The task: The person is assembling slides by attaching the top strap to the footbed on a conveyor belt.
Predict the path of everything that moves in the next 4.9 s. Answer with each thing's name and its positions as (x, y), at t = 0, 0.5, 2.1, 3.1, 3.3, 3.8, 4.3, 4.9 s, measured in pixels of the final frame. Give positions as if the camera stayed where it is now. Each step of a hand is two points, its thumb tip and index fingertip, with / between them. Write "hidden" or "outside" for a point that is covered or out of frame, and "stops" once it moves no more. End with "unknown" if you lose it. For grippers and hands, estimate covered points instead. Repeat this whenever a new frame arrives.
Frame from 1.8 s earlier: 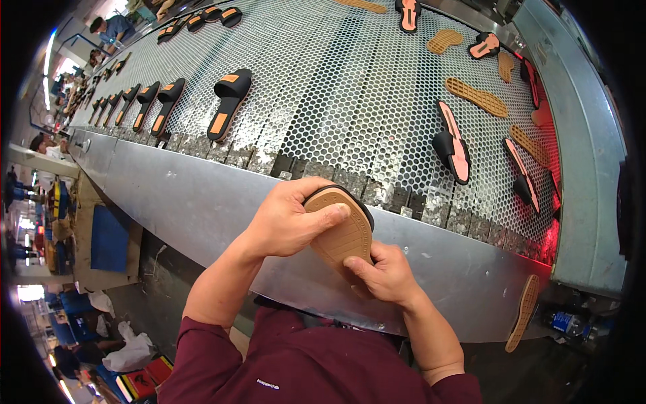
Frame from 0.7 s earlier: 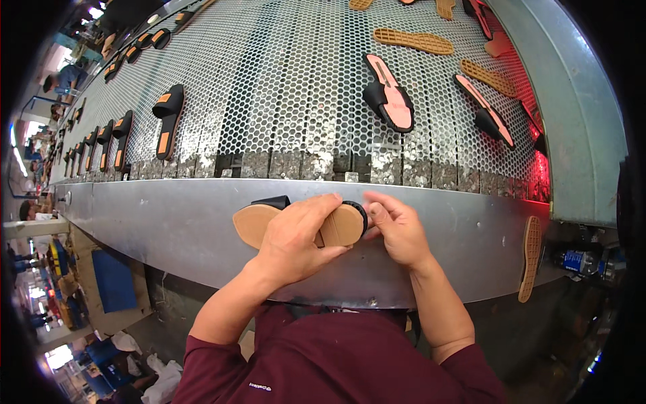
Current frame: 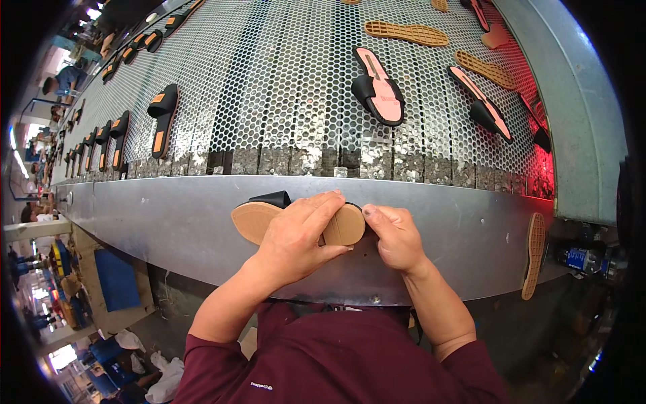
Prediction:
black slide upper with orange labels: (277, 201) (290, 194) (243, 95) (243, 108) stops
tan rubber sole: (297, 223) (310, 218) hidden hidden hidden hidden hidden hidden
black slide upper with orange labels: (380, 87) (380, 87) (375, 97) (348, 196) (354, 212) (364, 231) (380, 227) (387, 229)
tan rubber sole: (407, 33) (407, 33) (407, 33) (408, 42) (407, 54) (409, 58) (385, 93) (358, 84)
left hand: (342, 246)/(342, 199) (362, 239)/(361, 200) (267, 134)/(248, 122) (345, 166)/(336, 158) (351, 179)/(352, 171) (355, 194)/(360, 194) (360, 192)/(365, 187) (365, 194)/(371, 189)
right hand: (368, 208)/(351, 222) (369, 214)/(363, 209) (403, 119)/(394, 112) (369, 66)/(388, 40) (373, 87)/(388, 55) (360, 76)/(384, 51) (354, 124)/(371, 101) (373, 109)/(362, 84)

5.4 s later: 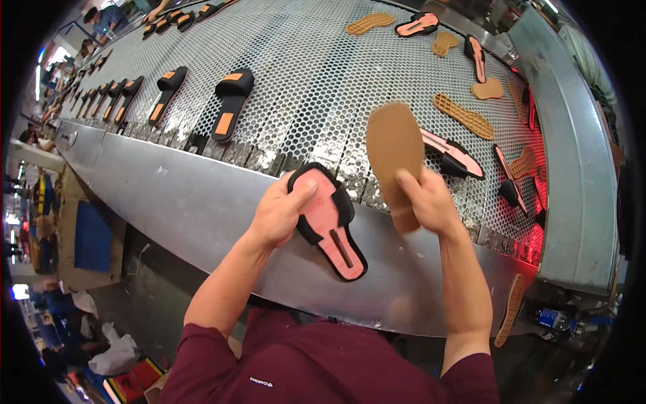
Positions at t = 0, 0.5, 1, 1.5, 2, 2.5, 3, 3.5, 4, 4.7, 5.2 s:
black slide upper with orange labels: (326, 218) (330, 199) (360, 195) (380, 199) (399, 207) (410, 224) (388, 235) (390, 238) (393, 238) (402, 241) (410, 237)
tan rubber sole: (397, 165) (364, 248) (383, 251) (401, 254) (413, 257) (417, 258) (417, 260) (425, 265) (427, 264) (435, 268) (444, 242)
left hand: (312, 181)/(323, 179) (345, 230)/(345, 184) (376, 251)/(373, 192) (398, 247)/(394, 199) (408, 229)/(408, 214) (398, 227)/(397, 224) (360, 248)/(345, 225) (418, 279)/(432, 244) (421, 280)/(437, 244) (429, 283)/(447, 254) (433, 272)/(428, 270)
right hand: (396, 172)/(386, 173) (364, 263)/(352, 257) (377, 268)/(366, 260) (393, 269)/(382, 263) (398, 270)/(390, 268) (399, 276)/(392, 273) (436, 257)/(430, 247) (443, 252)/(436, 246) (448, 256)/(429, 260) (441, 266)/(435, 257) (453, 276)/(439, 268)

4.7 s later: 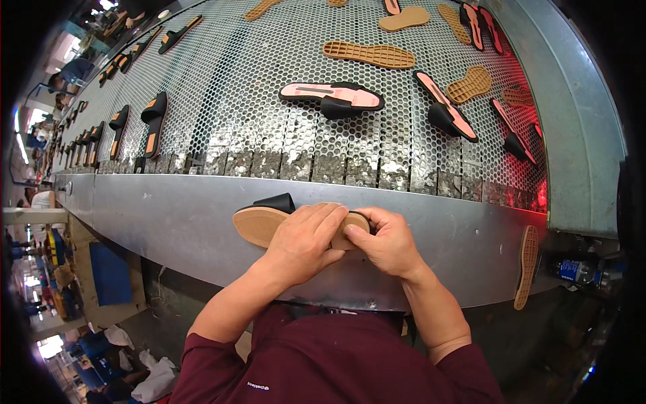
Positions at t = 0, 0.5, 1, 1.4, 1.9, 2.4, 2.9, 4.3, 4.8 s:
black slide upper with orange labels: (280, 204) (287, 198) (320, 208) (330, 218) (345, 214) (401, 210) (335, 206) (238, 125) (238, 125)
tan rubber sole: (301, 228) (318, 192) (348, 220) (360, 226) (373, 222) (372, 227) (355, 212) hidden hidden
black slide upper with orange labels: (333, 98) (333, 98) (333, 98) (333, 98) (333, 98) (333, 98) (333, 98) (287, 126) (306, 250)
tan rubber sole: (369, 55) (369, 55) (369, 55) (369, 55) (369, 55) (369, 55) (369, 55) (360, 66) (354, 122)
left hand: (340, 249)/(345, 210) (329, 234)/(332, 234) (333, 246)/(347, 245) (347, 261)/(361, 248) (371, 269)/(360, 261) (374, 271)/(377, 248) (350, 253)/(348, 237) (268, 97)/(269, 87) (224, 221)/(265, 240)
right hand: (349, 227)/(345, 216) (365, 238)/(354, 229) (381, 223)/(355, 226) (376, 240)/(357, 242) (390, 234)/(372, 237) (408, 226)/(386, 235) (400, 232)/(389, 221) (351, 91)/(366, 62) (336, 122)/(361, 112)

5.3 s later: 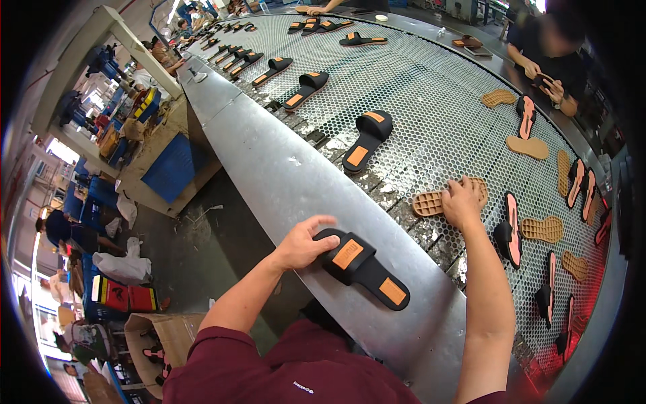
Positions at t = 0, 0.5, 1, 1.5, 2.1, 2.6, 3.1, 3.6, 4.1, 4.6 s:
black slide upper with orange labels: (361, 267) (369, 236) (347, 217) (411, 283) (448, 273) (467, 288) (477, 301) (466, 310) (451, 316) (459, 320)
tan rubber sole: (449, 198) (456, 211) (465, 217) (492, 289) (444, 327) (454, 333) (459, 339) (452, 330) (453, 342) (461, 346)
left hand: (336, 240)/(338, 228) (332, 258)/(339, 235) (320, 192)/(324, 183) (422, 243)/(421, 243) (451, 311)/(455, 274) (464, 324)/(470, 290) (472, 324)/(475, 309) (455, 308)/(455, 297) (459, 370)/(487, 344) (461, 367)/(491, 343)
right hand: (447, 194)/(452, 182) (431, 209)/(452, 197) (459, 229)/(470, 210) (489, 298)/(488, 281) (433, 343)/(428, 333) (442, 349)/(439, 341) (448, 351)/(443, 344) (455, 363)/(458, 355) (481, 353)/(488, 339) (489, 355)/(473, 356)

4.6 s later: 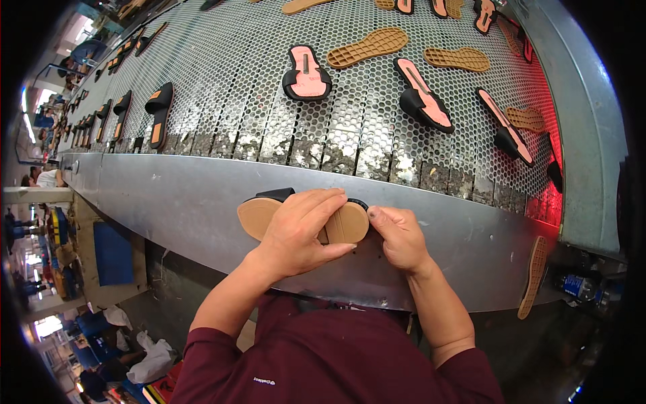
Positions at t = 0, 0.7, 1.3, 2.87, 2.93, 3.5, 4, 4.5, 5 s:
black slide upper with orange labels: (282, 195) (293, 205) (204, 109) stops
tan rubber sole: (303, 220) (315, 227) hidden hidden hidden hidden hidden hidden hidden
black slide upper with orange labels: (306, 74) (306, 74) (306, 74) (208, 51) stops
tan rubber sole: (366, 47) (366, 47) (366, 47) (356, 95) (356, 94) (360, 121) (364, 126) stops
left hand: (344, 242)/(345, 195) (365, 240)/(359, 203) (226, 138)/(209, 134) (223, 77)/(191, 74) (224, 77)/(196, 75) (197, 109)/(184, 115) (187, 130)/(181, 140) (190, 90)/(179, 100) (193, 87)/(175, 94)
right hand: (373, 209)/(354, 222) (363, 228)/(360, 215) (349, 103)/(350, 69) (365, 128)/(362, 104) (366, 128)/(363, 104) (376, 166)/(378, 138) (415, 204)/(432, 197) (424, 212)/(435, 194) (435, 221)/(443, 202)

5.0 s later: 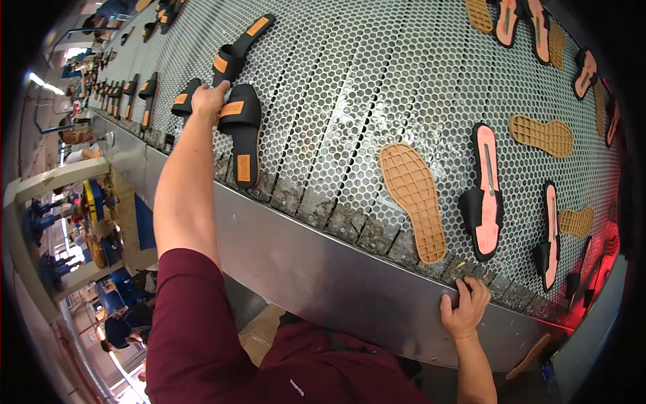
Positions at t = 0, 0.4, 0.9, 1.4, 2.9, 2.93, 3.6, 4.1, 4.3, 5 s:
black slide upper with orange labels: (240, 49) (250, 30) (266, 18) hidden (427, 331) (429, 330) (443, 292) (456, 301) (460, 306) (439, 319)
tan rubber sole: (414, 200) (414, 200) (414, 200) (414, 200) (454, 316) (452, 316) (435, 321) (441, 323) (442, 325) (444, 332)
left hand: (228, 81)/(209, 84) (241, 63)/(219, 63) (249, 48)/(231, 39) unknown
right hand: (446, 297)/(460, 282) (447, 299)/(459, 285) (451, 302)/(463, 286) (457, 302)/(471, 285) (450, 331)/(444, 322) (447, 330)/(442, 323) (435, 327)/(431, 321) (439, 328)/(434, 324) (442, 335)/(441, 331) (482, 324)/(486, 307)

